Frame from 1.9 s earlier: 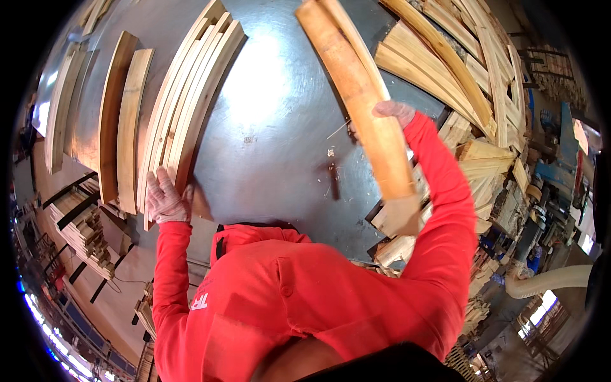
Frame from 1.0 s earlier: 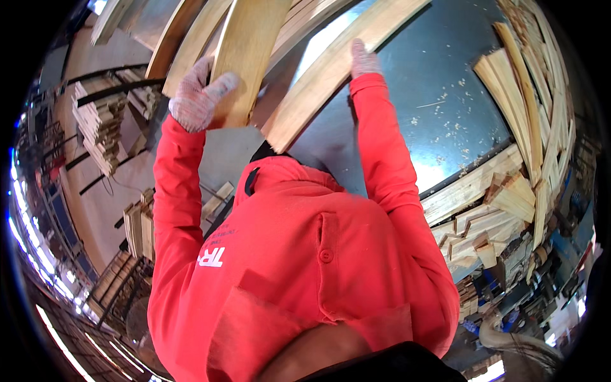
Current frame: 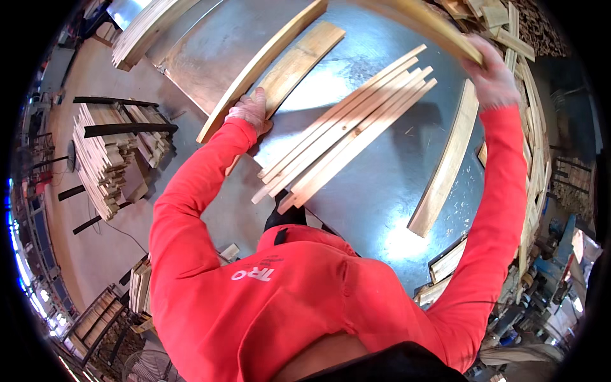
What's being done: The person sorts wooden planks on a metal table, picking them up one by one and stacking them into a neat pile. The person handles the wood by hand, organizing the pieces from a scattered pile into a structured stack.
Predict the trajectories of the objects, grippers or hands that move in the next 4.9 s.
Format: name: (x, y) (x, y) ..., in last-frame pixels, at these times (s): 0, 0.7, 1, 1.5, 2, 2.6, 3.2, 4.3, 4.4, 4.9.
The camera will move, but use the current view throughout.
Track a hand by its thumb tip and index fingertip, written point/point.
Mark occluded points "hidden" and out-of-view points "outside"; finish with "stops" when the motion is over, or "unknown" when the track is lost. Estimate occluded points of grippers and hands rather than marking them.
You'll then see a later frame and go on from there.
orange-brown curved plank: (415, 21) (274, 86) (279, 62) (275, 57) (271, 60) (277, 64) (72, 193) hidden hidden hidden
wide pale plank: (449, 160) (449, 160) (449, 160) (449, 160) (449, 160) (433, 134) outside (96, 78) (113, 67) outside
brown curved plank: (258, 65) (266, 41) (272, 48) (267, 44) (263, 49) (262, 56) (63, 201) hidden hidden hidden
tan wooden plank: (286, 76) (271, 68) (272, 59) (266, 54) (262, 59) (270, 61) (69, 197) hidden hidden hidden
long golden plank: (515, 170) (515, 170) (515, 170) (445, 54) (482, 47) hidden hidden hidden hidden hidden
left hand: (266, 124)/(255, 91) (226, 110)/(218, 76) (235, 119)/(226, 87) (230, 115)/(219, 88) (232, 117)/(217, 91) (241, 135)/(226, 127) (82, 206)/(82, 215) (106, 131)/(119, 117) (120, 119)/(134, 110) outside
right hand: (462, 58)/(460, 42) (305, 65)/(295, 63) (286, 53)/(288, 44) (433, 94)/(457, 95) (469, 88)/(488, 90) (413, 194)/(440, 180) (352, 96)/(407, 81) (84, 71)/(96, 65) (109, 52)/(116, 51) (235, 100)/(252, 97)

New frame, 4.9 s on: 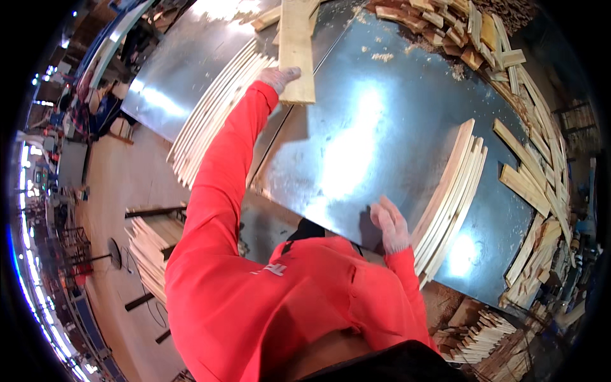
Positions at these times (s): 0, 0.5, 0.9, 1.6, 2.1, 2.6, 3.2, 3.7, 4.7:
wide pale plank: (297, 43) (296, 12) stops
bundle of pale curved planks: (453, 201) (449, 202) (443, 190) (437, 131) (321, 120) (261, 118) (247, 107) (255, 116) (255, 116)
pale knotty plank: hidden hidden (484, 101) (484, 101) (484, 101) (484, 101) (443, 136) (442, 172) (495, 162)
yellowish curved plank: hidden hidden hidden hidden hidden hidden (449, 112) (461, 140) hidden
left hand: (299, 67)/(293, 71) (380, 92)/(377, 92) (457, 160)/(447, 144) (433, 133)/(429, 122) (299, 165)/(276, 155) (242, 180)/(216, 152) (233, 147)/(215, 127) (426, 158)/(437, 181) (494, 150)/(488, 155)
right hand: (381, 209)/(382, 199) (466, 221)/(470, 235) (473, 168)/(468, 166) (459, 145)/(456, 128) (300, 197)/(314, 168) (401, 92)/(399, 85) (470, 146)/(479, 123) (486, 145)/(484, 135) (506, 162)/(493, 158)

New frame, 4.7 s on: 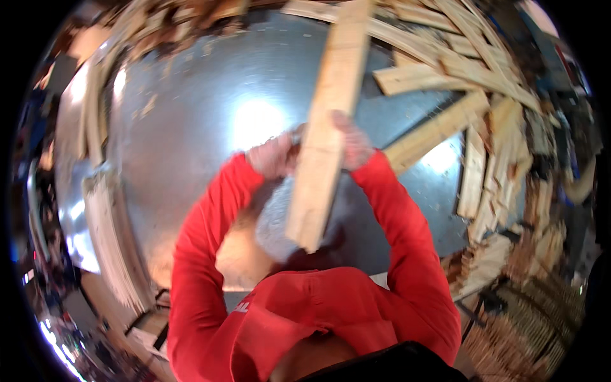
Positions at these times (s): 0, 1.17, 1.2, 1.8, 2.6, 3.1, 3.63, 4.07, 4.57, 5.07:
pale knotty plank: (332, 119) (351, 125) (351, 125) (351, 125) (268, 182) (281, 187) (274, 171) (264, 172) (260, 179) (263, 161)
yellowish curved plank: hidden (264, 216) (262, 220) (287, 204) (257, 175) (272, 163) (274, 162) (262, 152) (258, 153) (253, 159)
pale wooden plank: (434, 132) (416, 180) (419, 182) (320, 185) (262, 176) (277, 171) (274, 169) (263, 167) (260, 170) (261, 159)
pale wooden plank: hidden hidden hidden (442, 209) (442, 209) (431, 208) (295, 183) (279, 176) (267, 179) (266, 162)
pale curved plank: hidden hidden hidden hidden hidden hidden (405, 79) (367, 93) (276, 179) (272, 161)
pale wooden plank: hidden hidden hidden hidden hidden hidden hidden (457, 75) (457, 75) (353, 65)
left hand: (289, 130)/(304, 128) (250, 208)/(283, 192) (242, 218)/(278, 197) (298, 219)/(298, 210) (277, 214)/(263, 204) (289, 219)/(253, 199) (287, 241)/(246, 222) (272, 253)/(238, 231) (272, 255)/(229, 240) (279, 233)/(236, 220)
right hand: (330, 122)/(313, 126) (403, 190)/(401, 152) (411, 193)/(407, 154) (292, 147)/(306, 125) (288, 225)/(284, 205) (414, 203)/(422, 183) (361, 122)/(360, 92) (360, 92)/(350, 89) (288, 149)/(295, 144) (373, 82)/(360, 78)

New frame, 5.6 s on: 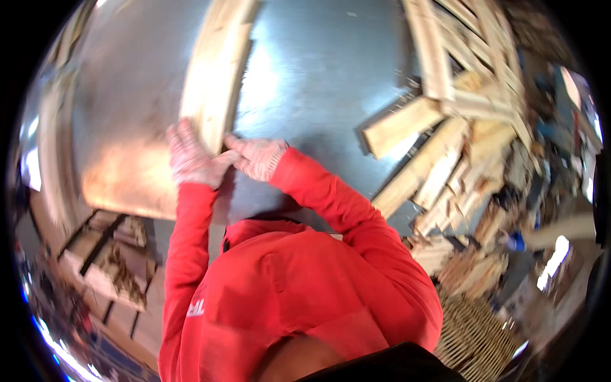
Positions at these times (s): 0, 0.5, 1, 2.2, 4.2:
pale wooden plank: (430, 48) (366, 53) (241, 81) stops
pale wooden plank: (406, 124) (406, 124) (419, 85) (250, 76) (250, 76)
tan curved plank: hidden hidden (503, 97) (393, 26) (111, 153)
pale knotty plank: hidden hidden (438, 109) (438, 109) (247, 108)
left hand: (230, 149)/(184, 116) (220, 145)/(179, 114) (229, 149)/(193, 113) (227, 161)/(193, 127) (152, 167)/(140, 152)
right hand: (239, 137)/(238, 118) (345, 72)/(358, 63) (372, 75)/(415, 77) (372, 37)/(359, 20) (233, 155)/(227, 131)

